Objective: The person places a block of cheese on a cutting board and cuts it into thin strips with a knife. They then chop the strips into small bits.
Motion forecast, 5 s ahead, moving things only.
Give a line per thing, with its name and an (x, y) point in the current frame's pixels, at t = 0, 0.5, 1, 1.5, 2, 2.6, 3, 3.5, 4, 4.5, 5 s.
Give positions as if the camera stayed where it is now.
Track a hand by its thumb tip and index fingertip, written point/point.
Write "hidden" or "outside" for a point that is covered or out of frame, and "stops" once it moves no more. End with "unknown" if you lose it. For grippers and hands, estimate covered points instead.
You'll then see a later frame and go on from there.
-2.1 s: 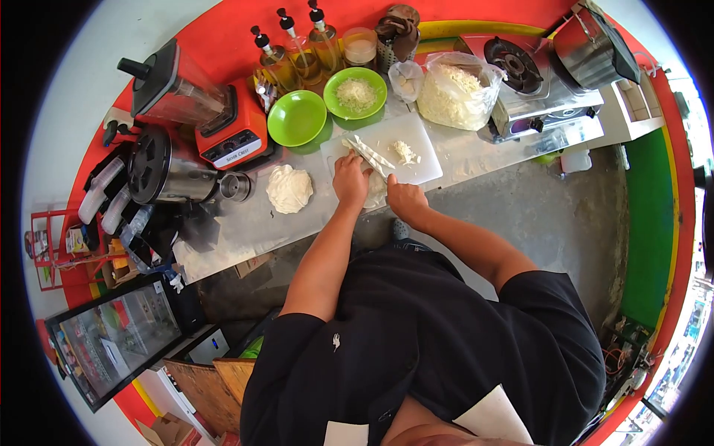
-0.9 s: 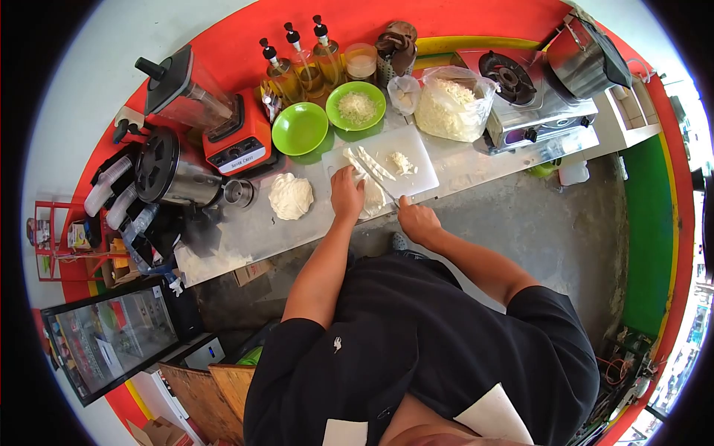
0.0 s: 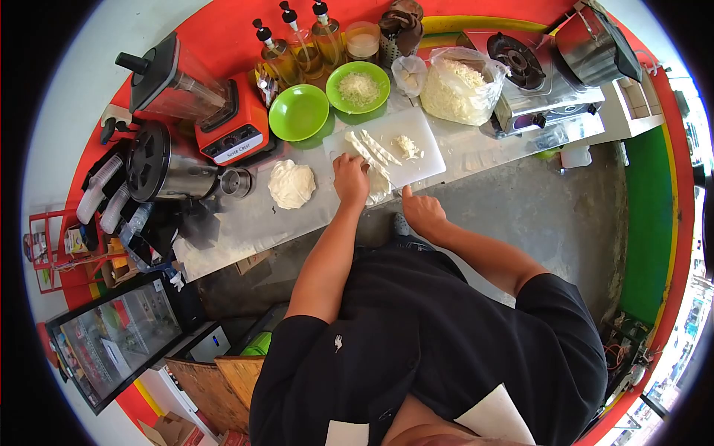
kitchen knife: (388, 185) (393, 187) (400, 189) (388, 177) (358, 164) (410, 161) (400, 163) (366, 149) (365, 145) (392, 132) (366, 143)
soft white cheese slab: (375, 185) (375, 184) (377, 184) (347, 186) (298, 181) stops
white cheese strip: (380, 147) (380, 147) (380, 147) (380, 147) (380, 147) (381, 149) (377, 154) (347, 161) stops
white cheese strip: (366, 152) (366, 152) (366, 152) (366, 152) (366, 152) (374, 155) (371, 158) (342, 170) (345, 168) (349, 167) (353, 166)
thin white cheese strip: hidden hidden (363, 155) (363, 155) (363, 155) (380, 166) (375, 170) (373, 170) (370, 170) stops
left hand: (366, 167)/(363, 161) (366, 168)/(365, 163) (366, 169)/(363, 163) (330, 173)/(324, 169) (271, 178)/(263, 173) (361, 162)/(372, 149) (359, 172)/(363, 163) (334, 179)/(335, 168) (364, 170)/(368, 163) (359, 172)/(362, 166) (341, 173)/(340, 163)
right hand: (411, 204)/(412, 198) (414, 206)/(415, 200) (423, 209)/(424, 203) (407, 197)/(412, 190) (387, 184)/(392, 176) (429, 187)/(434, 181) (418, 186)/(425, 180) (388, 169)/(388, 151) (389, 170)/(390, 160) (410, 160)/(414, 159) (387, 167)/(390, 162)

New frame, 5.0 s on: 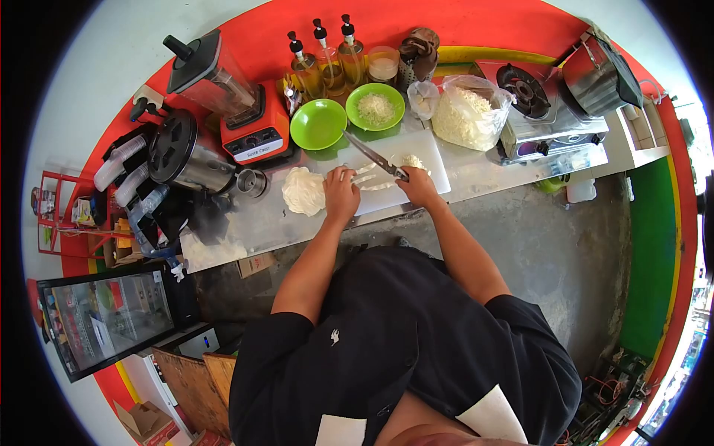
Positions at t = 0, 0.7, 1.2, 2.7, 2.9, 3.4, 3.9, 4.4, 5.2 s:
kitchen knife: (378, 158) (421, 175) (407, 174) (403, 172) stops
thin white cheese strip: (376, 186) (388, 182) (392, 180) stops
left hand: (352, 184)/(352, 174) (401, 184)/(403, 180) (398, 179)/(403, 178) (400, 178)/(400, 176) (400, 178)/(400, 176) (397, 180)/(399, 179) stops
right hand: (396, 182)/(399, 178) (430, 202)/(433, 184) (422, 207)/(414, 178) (412, 208)/(411, 179) (413, 205)/(412, 176) stops

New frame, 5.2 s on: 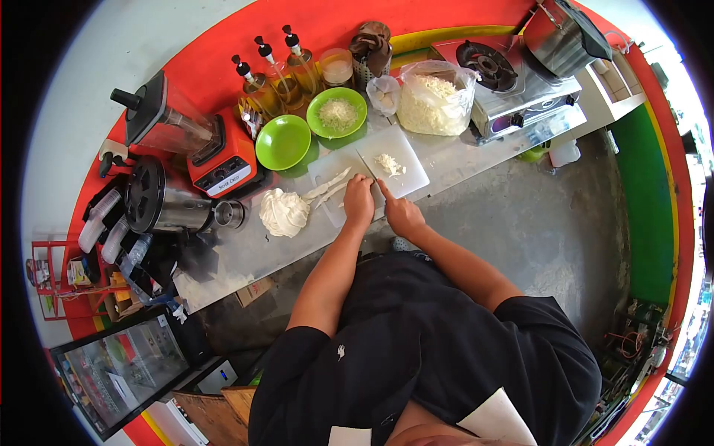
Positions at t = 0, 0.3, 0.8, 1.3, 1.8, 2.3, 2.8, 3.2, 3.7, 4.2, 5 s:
left hand: (369, 186)/(373, 181) (368, 187)/(370, 183) (368, 185)/(369, 182) (369, 185)/(368, 184) (368, 185)/(367, 185) (367, 190)/(368, 187) (366, 188)/(365, 187) (366, 193)/(367, 189) (360, 196)/(365, 190) (365, 198)/(367, 189) (371, 194)/(374, 189)

